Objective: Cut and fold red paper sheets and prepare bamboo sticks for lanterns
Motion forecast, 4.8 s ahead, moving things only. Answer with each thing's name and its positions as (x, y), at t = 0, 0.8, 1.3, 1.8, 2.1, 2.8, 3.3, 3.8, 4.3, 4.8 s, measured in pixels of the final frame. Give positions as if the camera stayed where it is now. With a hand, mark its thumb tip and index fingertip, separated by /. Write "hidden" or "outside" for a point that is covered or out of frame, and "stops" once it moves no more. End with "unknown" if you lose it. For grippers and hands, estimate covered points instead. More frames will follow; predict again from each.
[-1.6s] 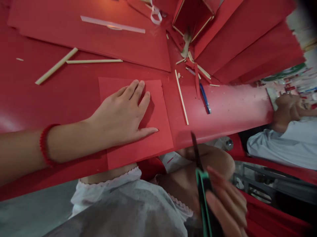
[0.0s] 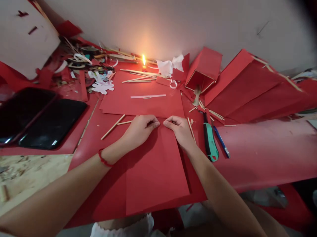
small red paper sheet: (155, 165) (148, 166) (150, 168) (151, 168) (150, 167) (145, 160) stops
left hand: (159, 123)/(157, 128) (158, 123)/(156, 129) (158, 122)/(158, 128) (157, 121)/(156, 127) (156, 122)/(157, 121) (149, 167)/(146, 140) (150, 167)/(147, 140) (162, 161)/(156, 134) (155, 160)/(148, 133) (152, 160)/(147, 134)
right hand: (164, 121)/(165, 126) (164, 122)/(166, 127) (166, 121)/(166, 127) (166, 120)/(166, 125) (164, 125)/(164, 120) (163, 127)/(166, 120) (167, 125)/(169, 118) (169, 125)/(166, 124) (164, 128)/(162, 123) (165, 132)/(167, 130)

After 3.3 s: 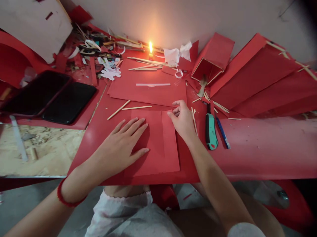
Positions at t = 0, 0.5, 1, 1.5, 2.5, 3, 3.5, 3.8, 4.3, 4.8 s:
left hand: (150, 147)/(149, 124) (161, 144)/(158, 120) (155, 143)/(150, 118) (153, 142)/(149, 119) (152, 144)/(149, 120) (152, 135)/(151, 117) stops
right hand: (169, 113)/(171, 106) (171, 112)/(168, 112) (165, 114)/(164, 110) (166, 119)/(168, 117) (166, 120)/(167, 112) (167, 119)/(164, 113) (167, 123)/(164, 117) (165, 126)/(163, 119) (165, 128)/(167, 122) (170, 139)/(171, 131)

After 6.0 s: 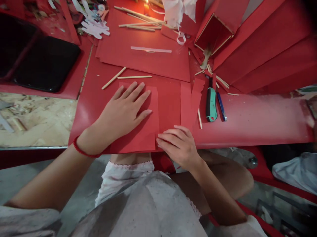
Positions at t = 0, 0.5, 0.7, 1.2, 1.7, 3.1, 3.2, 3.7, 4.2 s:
small red paper sheet: (136, 119) (169, 132) (188, 140) outside outside (170, 214) (169, 214) (168, 220) (171, 222)
left hand: (150, 109)/(150, 90) (140, 105)/(144, 86) (153, 103)/(163, 95) outside outside (187, 222)/(183, 234) (184, 219)/(181, 233) (191, 224)/outside (187, 229)/outside

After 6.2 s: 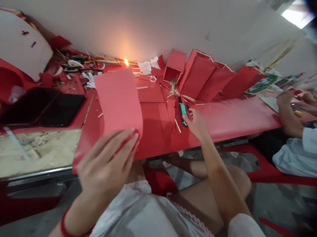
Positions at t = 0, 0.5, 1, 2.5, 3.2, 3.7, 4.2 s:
small red paper sheet: (120, 107) (117, 137) (122, 138) (141, 154) (126, 109) (127, 113) (121, 110)
left hand: (128, 154)/(135, 145) (123, 148)/(116, 136) unknown
right hand: (187, 116)/(189, 110) (131, 130)/(136, 117) (118, 125)/(131, 111) (130, 124)/(131, 114) (129, 112)/(131, 104) (127, 123)/(129, 115) (139, 123)/(143, 120)

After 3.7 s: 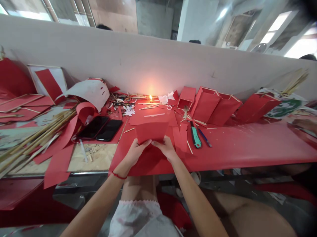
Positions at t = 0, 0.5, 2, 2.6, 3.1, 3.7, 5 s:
small red paper sheet: (151, 133) (147, 131) (155, 135) (145, 135) (150, 138) (146, 143) (144, 141)
left hand: (152, 138)/(151, 136) (151, 136)/(150, 133) (155, 140)/(153, 137) (152, 143)/(148, 139) (155, 148)/(150, 143) (149, 150)/(146, 145) (144, 143)/(138, 137)
right hand: (151, 140)/(151, 134) (158, 141)/(161, 139) (166, 145)/(164, 144) (178, 152)/(174, 148) (171, 156)/(170, 153) (181, 147)/(182, 140) (199, 126)/(202, 121)

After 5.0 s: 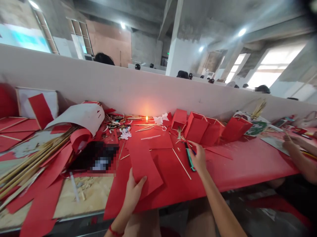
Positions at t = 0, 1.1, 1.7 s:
small red paper sheet: (144, 169) (144, 170) (151, 172)
large red paper sheet: (150, 138) (147, 133) (152, 121)
left hand: (145, 173)/(138, 165) (144, 171)/(143, 172) (118, 161)/(108, 153)
right hand: (194, 150)/(196, 144) (158, 136)/(158, 137) (167, 120)/(167, 121)

